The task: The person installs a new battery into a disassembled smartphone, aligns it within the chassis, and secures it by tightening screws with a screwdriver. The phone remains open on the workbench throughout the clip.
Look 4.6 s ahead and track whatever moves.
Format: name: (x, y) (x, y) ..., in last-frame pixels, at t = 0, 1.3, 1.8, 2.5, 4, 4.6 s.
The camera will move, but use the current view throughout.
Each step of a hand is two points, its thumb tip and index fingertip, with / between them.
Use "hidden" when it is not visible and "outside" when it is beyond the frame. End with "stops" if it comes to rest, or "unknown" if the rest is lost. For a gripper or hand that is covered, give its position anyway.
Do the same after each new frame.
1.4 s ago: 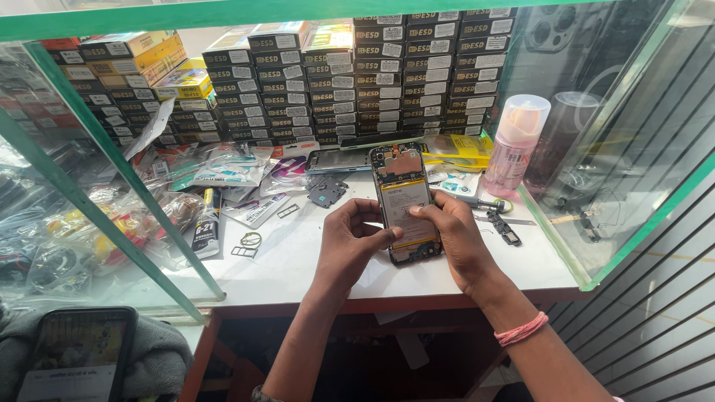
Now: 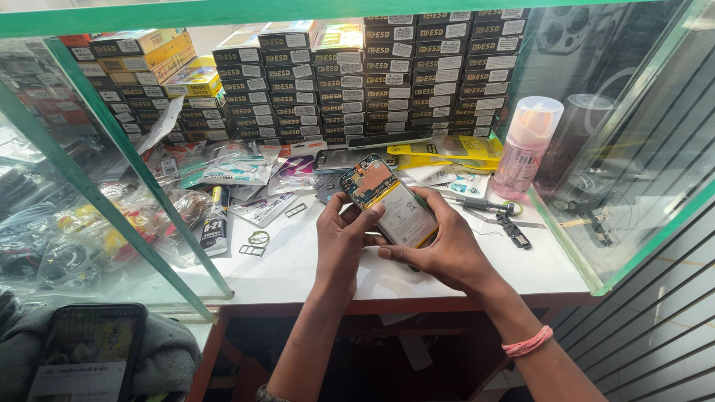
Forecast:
open smartphone with exposed battery: (394, 210) (389, 227) (390, 225) (392, 225) (382, 250) (392, 254)
black motherboard cover plate: (327, 188) (327, 188) (327, 188) (327, 188) (322, 177) (311, 170)
left hand: (378, 204)/(370, 197) (373, 205)/(371, 205) (375, 200)/(372, 209) (375, 199)/(374, 209) (324, 185)/(306, 166) (309, 177)/(304, 169)
right hand: (380, 256)/(409, 190) (392, 272)/(394, 201) (389, 272)/(400, 207) (391, 265)/(406, 208) (400, 283)/(392, 230) (397, 291)/(399, 222)

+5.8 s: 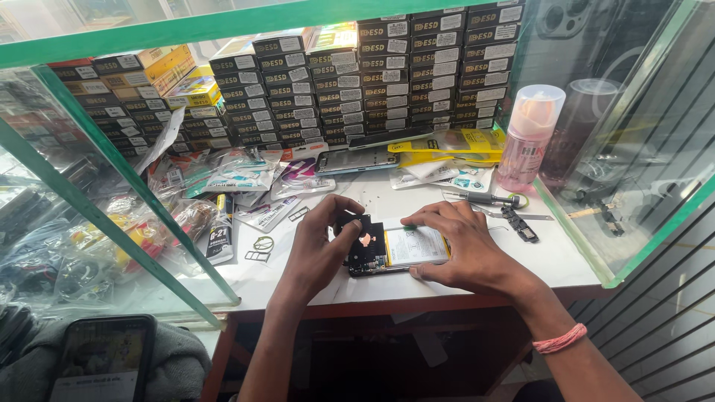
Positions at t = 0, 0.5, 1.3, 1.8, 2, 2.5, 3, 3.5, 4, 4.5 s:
left hand: (357, 226)/(359, 215) (351, 225)/(354, 216) (370, 260)/(355, 223) (375, 277)/(364, 228) (378, 281)/(366, 226) (355, 263)/(357, 233) (357, 267)/(362, 246) (360, 264)/(360, 249) (347, 257)/(355, 237) (357, 268)/(361, 249)
right hand: (417, 277)/(408, 226) (416, 278)/(406, 227) (417, 276)/(404, 223) (417, 277)/(404, 223) (417, 278)/(404, 224) (416, 278)/(405, 226) (416, 280)/(405, 228) (404, 280)/(402, 227) (409, 279)/(404, 230) (402, 280)/(401, 229)

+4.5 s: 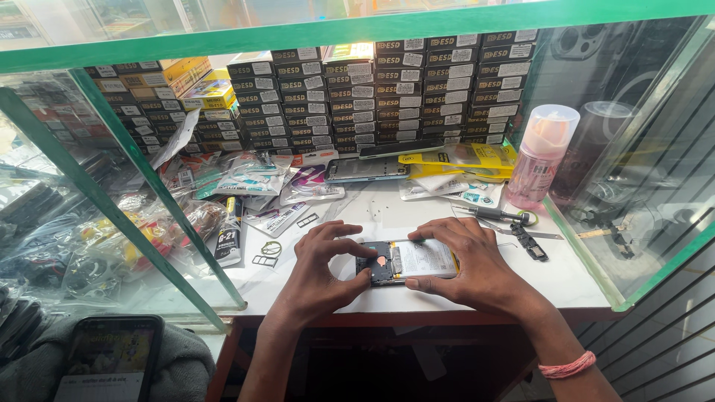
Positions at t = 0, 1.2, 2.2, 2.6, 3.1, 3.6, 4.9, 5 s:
precision screwdriver: (494, 214) hidden (495, 213) (489, 190) (452, 156) (403, 166) (407, 171) (408, 179)
left hand: (366, 276)/(371, 257) (378, 274)/(375, 256) (368, 268)/(362, 239) (368, 268)/(362, 240) (366, 267)/(361, 242) (367, 267)/(361, 244) (385, 290)/(374, 258) (386, 288)/(373, 257)
right hand: (411, 291)/(412, 239) (442, 229)/(450, 206) (491, 221)/(502, 208) (497, 201)/(499, 186) (456, 154)/(447, 157) (401, 170)/(413, 134) (410, 170)/(417, 136) (410, 176)/(415, 143)

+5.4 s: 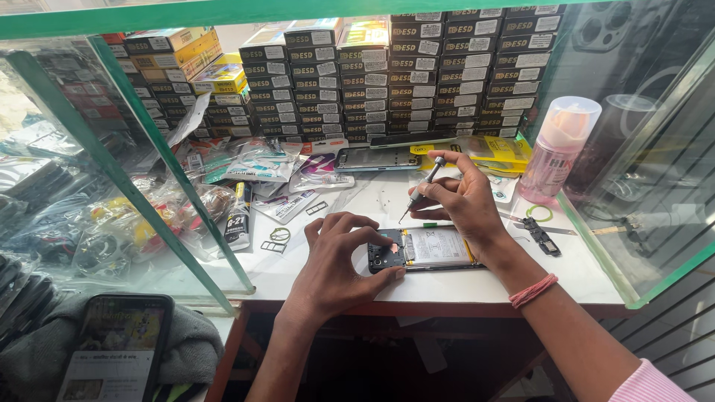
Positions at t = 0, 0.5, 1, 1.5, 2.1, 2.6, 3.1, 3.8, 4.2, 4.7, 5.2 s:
precision screwdriver: (423, 188) (425, 193) (418, 207) (414, 218) (412, 219) (414, 219) (414, 218) (412, 216) (412, 216) (413, 216) (404, 224)
left hand: (400, 279)/(385, 251) (400, 280)/(388, 242) (395, 277)/(389, 261) (389, 269)/(389, 259) (389, 271)/(387, 261) (389, 269)/(387, 260) (390, 269)/(386, 260) (389, 269)/(385, 260) (391, 273)/(388, 259) stops
right hand: (425, 186)/(430, 155) (430, 189)/(427, 160) (423, 204)/(413, 179) (418, 219)/(401, 191) (418, 217)/(400, 191) (418, 218)/(401, 190) (418, 217)/(401, 192) (402, 224)/(393, 188) (397, 229)/(393, 189) (398, 229)/(396, 187) (402, 238)/(396, 185)

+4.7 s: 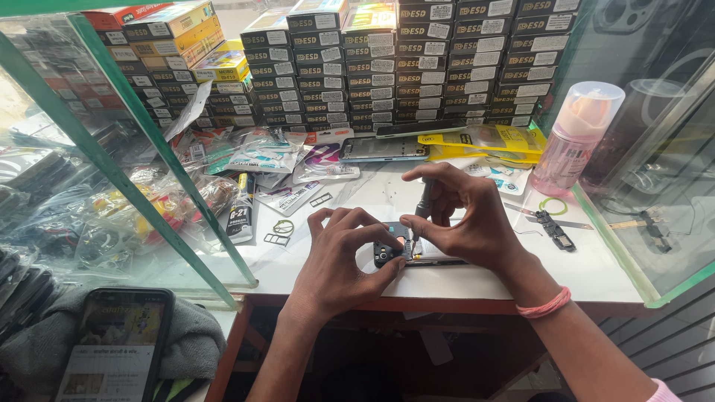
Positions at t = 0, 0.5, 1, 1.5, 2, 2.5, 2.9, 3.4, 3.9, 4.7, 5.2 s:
precision screwdriver: (422, 209) (413, 218) (421, 224) stops
right hand: (406, 222)/(405, 178) (411, 232)/(405, 177) (409, 237)/(413, 187) (411, 236)/(414, 187) (426, 236)/(415, 183) (414, 238)/(414, 183) (425, 234)/(417, 183) (409, 235)/(414, 184) (412, 232)/(417, 181) (421, 226)/(417, 176) (425, 232)/(418, 176)

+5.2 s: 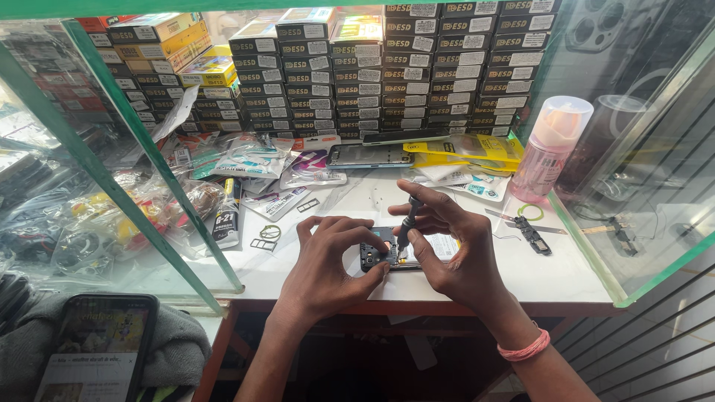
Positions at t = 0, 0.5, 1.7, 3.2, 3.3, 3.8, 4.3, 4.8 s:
left hand: (386, 273)/(380, 255) (386, 274)/(380, 252) (385, 278)/(376, 228) (385, 276)/(378, 229) (385, 276)/(379, 230) (385, 276)/(378, 233) (385, 276)/(377, 230) (382, 277)/(379, 245)

